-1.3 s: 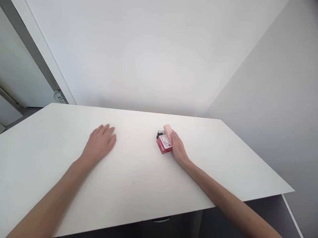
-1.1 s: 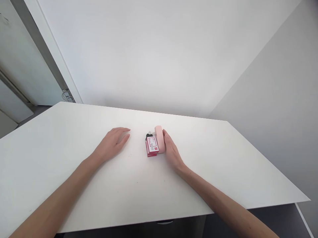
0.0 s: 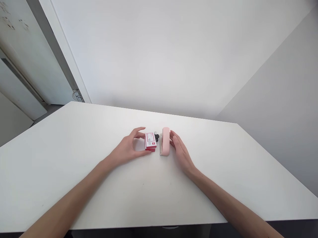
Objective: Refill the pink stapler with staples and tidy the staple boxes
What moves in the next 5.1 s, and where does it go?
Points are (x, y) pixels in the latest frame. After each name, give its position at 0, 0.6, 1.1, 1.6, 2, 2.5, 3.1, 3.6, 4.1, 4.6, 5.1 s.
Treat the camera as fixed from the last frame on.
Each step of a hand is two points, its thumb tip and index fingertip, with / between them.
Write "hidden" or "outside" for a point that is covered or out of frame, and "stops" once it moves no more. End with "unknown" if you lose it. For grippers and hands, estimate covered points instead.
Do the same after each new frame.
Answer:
pink stapler: (165, 141) (165, 142) (165, 142) (165, 142) (165, 141) (164, 142) (164, 141) (161, 145) (159, 150) stops
red and white staple box: (151, 139) (115, 122) (119, 123) (119, 123) (119, 123) (119, 123) (111, 122) stops
red and white staple box: (150, 147) (110, 125) (110, 124) (113, 127) (112, 126) (112, 126) (103, 128) stops
red and white staple box: (150, 150) (107, 128) (103, 126) (102, 128) (101, 130) (101, 130) (94, 131) stops
black binder clip: (157, 137) (157, 137) (157, 137) (157, 137) (157, 137) (133, 126) (118, 125) stops
left hand: (152, 151)/(146, 128) (119, 128)/(106, 120) (113, 126)/(93, 116) (116, 129)/(112, 123) (150, 146)/(154, 134) (142, 139)/(140, 126) (133, 136)/(128, 124) (152, 150)/(154, 145) (156, 154)/(154, 152) (157, 158)/(154, 154) (158, 158)/(157, 159)
right hand: (175, 136)/(169, 130) (175, 137)/(170, 132) (174, 137)/(167, 133) (172, 139)/(167, 133) (168, 141)/(166, 133) (168, 141)/(166, 133) (165, 143)/(166, 134) (163, 150)/(160, 143) (158, 154)/(157, 147) (158, 155)/(156, 147) (159, 153)/(154, 147)

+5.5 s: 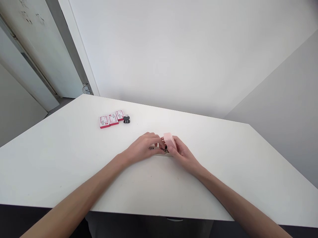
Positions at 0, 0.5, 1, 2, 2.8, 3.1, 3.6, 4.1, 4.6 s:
pink stapler: (167, 144) (167, 145) (167, 144) (166, 138) (126, 119) stops
small strip of staples: hidden hidden hidden (149, 128) (142, 122) (143, 123) stops
left hand: (166, 152)/(165, 152) (166, 151)/(163, 151) (164, 143)/(161, 143) (150, 126)/(146, 125) (141, 120)/(135, 118) (143, 121)/(137, 119) (119, 124)/(112, 113) (119, 122)/(111, 113) (119, 116)/(113, 107)
right hand: (168, 146)/(163, 143) (168, 146)/(163, 143) (168, 145)/(164, 142) (171, 143)/(168, 128) (144, 127)/(144, 118) (145, 126)/(143, 125) (146, 126)/(145, 127) stops

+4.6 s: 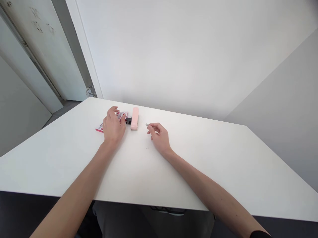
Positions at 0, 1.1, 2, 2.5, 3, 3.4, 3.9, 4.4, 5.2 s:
red and white staple box: (120, 117) (128, 125) (133, 129) (136, 126) (136, 128) (135, 126) (136, 125) (139, 127) (114, 118)
small strip of staples: (147, 124) (148, 125) (137, 138) (139, 134) (141, 133) (139, 132) hidden hidden hidden
left hand: (124, 116)/(119, 108) (129, 112)/(128, 118) (133, 111)/(129, 122) (133, 109)/(137, 119) (134, 110)/(137, 121) (134, 109)/(137, 120) (132, 108)/(136, 118) (141, 113)/(141, 121) (119, 114)/(118, 115)
right hand: (149, 126)/(148, 127) (149, 127)/(148, 128) (137, 139)/(136, 138) (142, 134)/(140, 135) (142, 133)/(141, 132) (141, 133)/(139, 133) (143, 132)/(144, 126) (143, 131)/(146, 128) (143, 133)/(147, 127)

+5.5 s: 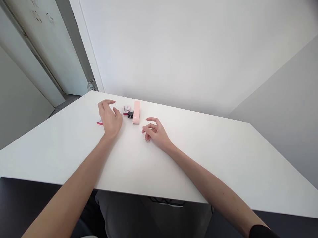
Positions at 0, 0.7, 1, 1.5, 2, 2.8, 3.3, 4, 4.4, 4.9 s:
left hand: (116, 111)/(116, 104) (141, 128)/(143, 134) (148, 133)/(149, 140) (152, 136)/(152, 141) (153, 135)/(153, 138) (154, 139)/(156, 128) (155, 137)/(155, 127) (141, 128)/(126, 133) (134, 132)/(117, 134) (95, 118)/(89, 127)
right hand: (143, 126)/(146, 121) (148, 127)/(147, 127) (153, 124)/(152, 128) (148, 121)/(141, 124) (150, 119)/(143, 119) (183, 126)/(185, 120) unknown

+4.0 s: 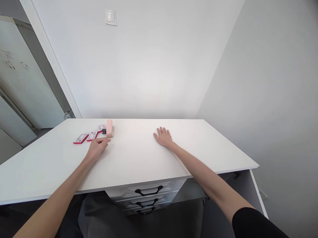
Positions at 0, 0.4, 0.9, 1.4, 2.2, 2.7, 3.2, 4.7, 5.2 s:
pink stapler: (110, 128) (110, 128) (110, 128) (110, 128) (110, 127) (117, 130) (135, 137) (138, 132) (140, 134)
left hand: (112, 140)/(100, 146) (106, 145)/(92, 148) (73, 140)/(68, 147) unknown
right hand: (155, 133)/(158, 129) (154, 131)/(157, 126) (157, 129)/(155, 125) (160, 132)/(157, 135) (155, 127)/(153, 131) (151, 128)/(150, 131) (139, 137)/(133, 133) (138, 135)/(139, 130) (140, 130)/(142, 128)

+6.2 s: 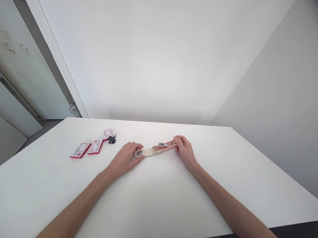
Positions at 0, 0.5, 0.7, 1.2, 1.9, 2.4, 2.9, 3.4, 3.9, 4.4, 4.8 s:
red and white staple box: (96, 147) (96, 147) (96, 147) (96, 147) hidden hidden (110, 134) (145, 149) (155, 154) (157, 152) (157, 152)
left hand: (145, 156)/(143, 150) (144, 153)/(143, 149) (143, 152)/(143, 147) (122, 139)/(118, 133) (117, 144)/(109, 136) (110, 147)/(108, 135) (112, 139)/(111, 129) (146, 153)/(142, 139) (153, 160)/(150, 146) (152, 158)/(151, 149) (152, 158)/(150, 150)
right hand: (174, 137)/(174, 139) (174, 141)/(173, 142) (174, 142)/(172, 143) (176, 141)/(174, 145) (161, 159)/(162, 164) (160, 160)/(161, 164) (160, 160)/(161, 164) (160, 160)/(157, 164) (162, 154)/(160, 162) (164, 152)/(162, 161) (163, 151)/(167, 163)

